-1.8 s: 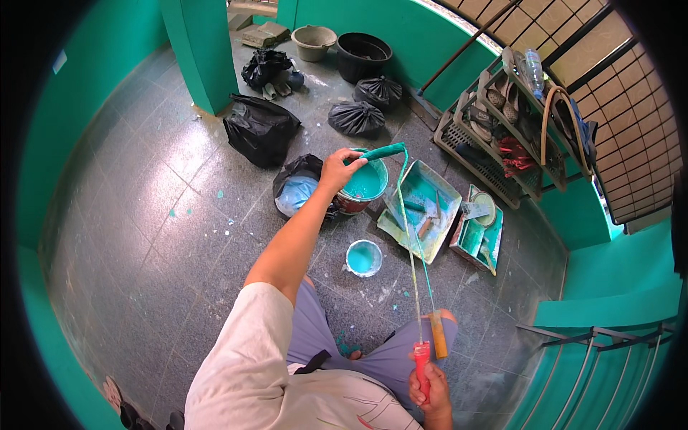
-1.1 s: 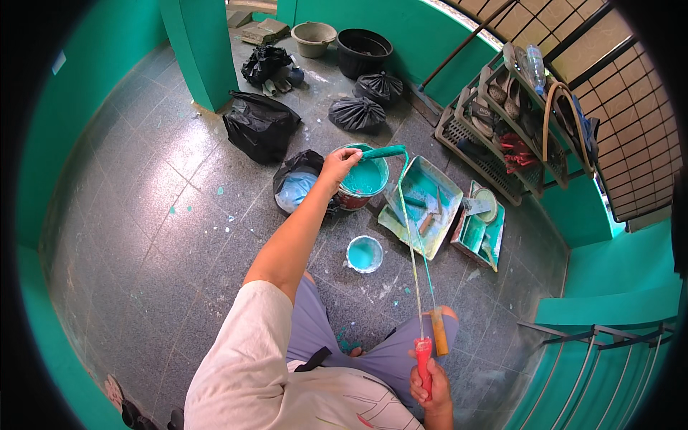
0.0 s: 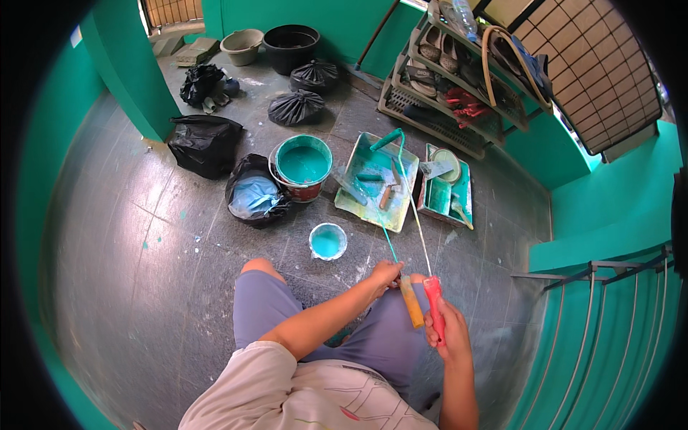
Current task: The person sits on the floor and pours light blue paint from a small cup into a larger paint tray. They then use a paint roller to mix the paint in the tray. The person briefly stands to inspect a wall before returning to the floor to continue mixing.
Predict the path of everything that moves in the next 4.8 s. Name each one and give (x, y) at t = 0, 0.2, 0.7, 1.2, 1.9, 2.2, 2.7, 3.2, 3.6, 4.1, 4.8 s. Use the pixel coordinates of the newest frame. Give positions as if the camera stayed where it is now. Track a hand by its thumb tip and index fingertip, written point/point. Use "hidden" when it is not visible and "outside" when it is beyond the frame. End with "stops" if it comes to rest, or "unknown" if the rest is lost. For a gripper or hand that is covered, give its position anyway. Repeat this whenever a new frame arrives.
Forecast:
red-handled paint roller: (417, 224) (420, 232) (421, 225) (413, 227) (380, 230) (380, 228) (378, 229) (374, 242) (375, 244) (381, 240) (379, 240)
orange-handled paint roller: (391, 247) (390, 245) (372, 239) (317, 234) (277, 223) (276, 219) (259, 218) (254, 214) (254, 215) (258, 203) (256, 200)
left hand: (405, 260)/(400, 269) (397, 258)/(395, 260) (375, 256)/(371, 241) (316, 263)/(317, 244) (276, 253)/(279, 235) (274, 251)/(277, 235) (254, 251)/(257, 249) (245, 255)/(240, 251) (246, 254)/(237, 245) (244, 240)/(237, 227) (244, 231)/(230, 217)
right hand: (443, 298)/(430, 308) (441, 293)/(427, 299) (438, 286)/(428, 288) (430, 284)/(427, 275) (392, 279)/(394, 258) (388, 272)/(391, 253) (385, 273)/(387, 251) (375, 296)/(381, 273) (380, 295)/(383, 273) (391, 290)/(394, 269) (393, 287)/(394, 266)

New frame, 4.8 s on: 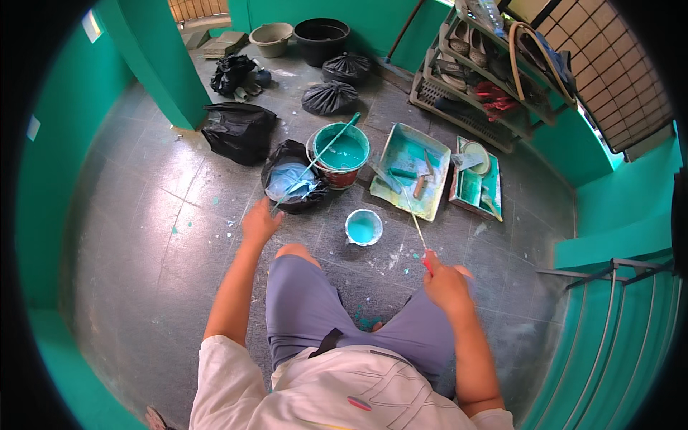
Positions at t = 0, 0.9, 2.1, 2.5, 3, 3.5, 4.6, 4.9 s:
red-handled paint roller: (417, 226) (441, 237) (438, 263) (427, 236) (422, 230) (426, 213) (451, 251) (446, 245)
small plastic paint cup: (363, 228) (363, 228) (363, 228) (363, 228) (363, 228) (363, 228) (385, 194) (400, 165)
left hand: (281, 215)/(267, 201) (348, 249)/(349, 250) (352, 239)/(352, 241) (348, 240)/(349, 241) (346, 242)/(347, 242) (346, 238)/(347, 240) (369, 199)/(363, 202) (384, 164)/(375, 162)
right hand: (430, 272)/(430, 253) (472, 300)/(471, 273) (481, 341)/(475, 327) (448, 285)/(437, 282) (430, 277)/(435, 259) (435, 255)/(439, 240) (466, 318)/(472, 295) (462, 317)/(469, 294)

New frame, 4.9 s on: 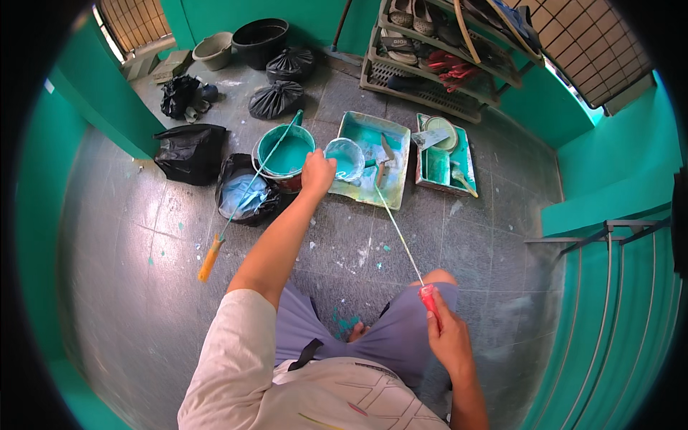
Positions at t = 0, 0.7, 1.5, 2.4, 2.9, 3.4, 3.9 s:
red-handled paint roller: (402, 239) (403, 239) (407, 238) (384, 222) (381, 209) (379, 200) (377, 221)
small plastic paint cup: (344, 159) (356, 141) (355, 144) (326, 191) (316, 244) stops
left hand: (330, 160)/(322, 159) (346, 135)/(339, 129) (344, 133)/(340, 130) (309, 196)/(301, 200) (302, 251)/(296, 256) stops
right hand: (432, 315)/(437, 289) (427, 314)/(433, 287) (427, 316)/(435, 291) (402, 275)/(402, 257) (395, 259)/(399, 238) (397, 243)/(400, 225) (393, 265)/(396, 246)

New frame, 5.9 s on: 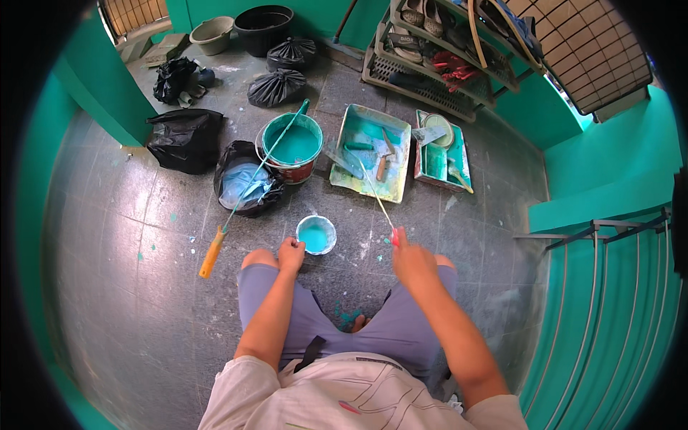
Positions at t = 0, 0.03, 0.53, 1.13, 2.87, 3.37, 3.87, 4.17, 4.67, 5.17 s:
red-handled paint roller: (382, 205) (382, 211) (386, 220) (383, 197) (419, 230) (421, 228) (421, 225) (419, 228) (417, 229) (405, 218)
small plastic paint cup: (316, 234) (315, 236) (311, 238) (310, 237) (357, 131) (360, 133) (351, 137) (360, 136) (363, 135) (349, 147)
left hand: (301, 244)/(297, 248) (300, 244)/(297, 248) (297, 246)/(292, 250) (294, 244)/(290, 247) (346, 119)/(341, 118) (351, 120)/(346, 120) (342, 125)/(337, 122) (349, 122)/(345, 120) (353, 122)/(348, 121) (333, 148)/(324, 151)
right hand: (399, 253)/(404, 232) (398, 254)/(403, 233) (404, 268)/(411, 250) (396, 241)/(402, 222) (444, 297)/(450, 279) (446, 296)/(453, 277) (448, 294)/(454, 274) (447, 295)/(453, 275) (447, 296)/(453, 276) (427, 273)/(429, 255)

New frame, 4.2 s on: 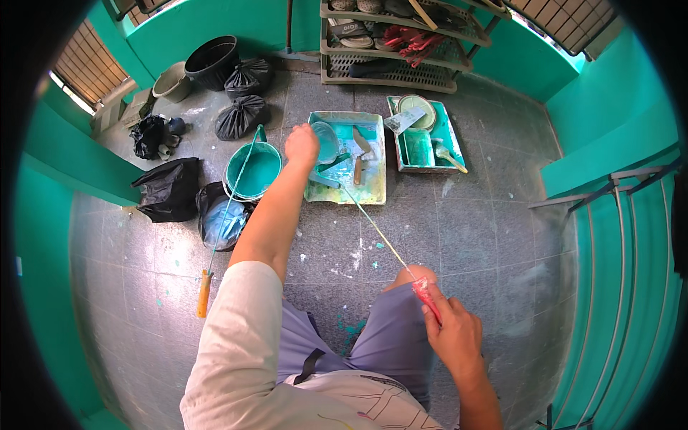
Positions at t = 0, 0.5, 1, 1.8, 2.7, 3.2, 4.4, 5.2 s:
red-handled paint roller: (384, 238) (382, 239) (373, 227) (356, 210) (354, 235) (356, 218) (351, 216) (358, 216)
small plastic paint cup: (323, 143) (326, 142) (311, 160) (315, 258) stops
left hand: (307, 133)/(304, 132) (310, 132)/(307, 131) (293, 166)/(286, 171) (298, 268)/(293, 272) (294, 267)/(292, 271) (296, 265)/(295, 269) (293, 265)/(287, 266) (291, 264)/(285, 265)
right hand: (428, 310)/(434, 286) (428, 311)/(433, 287) (408, 284)/(408, 263) (384, 257)/(385, 236) (378, 280)/(381, 256) (388, 269)/(387, 247) (376, 270)/(375, 247) (380, 273)/(380, 277)

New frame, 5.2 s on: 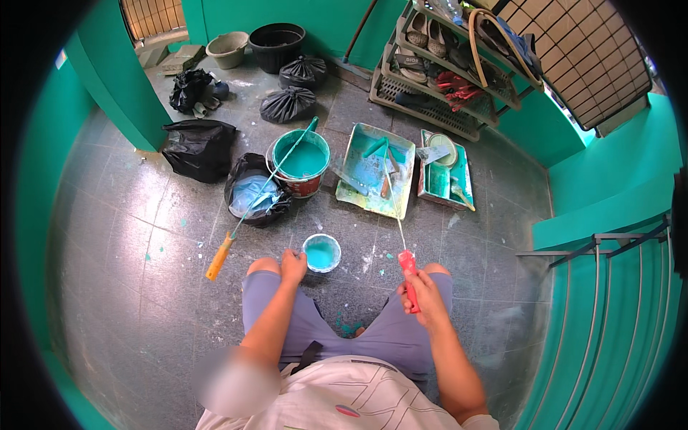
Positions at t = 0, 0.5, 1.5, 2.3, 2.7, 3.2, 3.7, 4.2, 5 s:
red-handled paint roller: (398, 218) (387, 230) (406, 217) (394, 222) (402, 223) (394, 231) (396, 231) (402, 227) (391, 221)
left hand: (302, 254)/(294, 254) (319, 256)/(313, 253) (323, 276)/(321, 276) (315, 264)/(316, 267) (305, 260)/(304, 261) (308, 259)/(295, 259) (309, 261)/(301, 261) stops
right hand: (408, 270)/(403, 275) (392, 287)/(410, 262) (432, 261)/(424, 256) (419, 279)/(426, 264) (424, 283)/(431, 277) (417, 291)/(426, 264) (411, 290)/(422, 265) (428, 281)/(436, 260) (414, 266)/(417, 248)

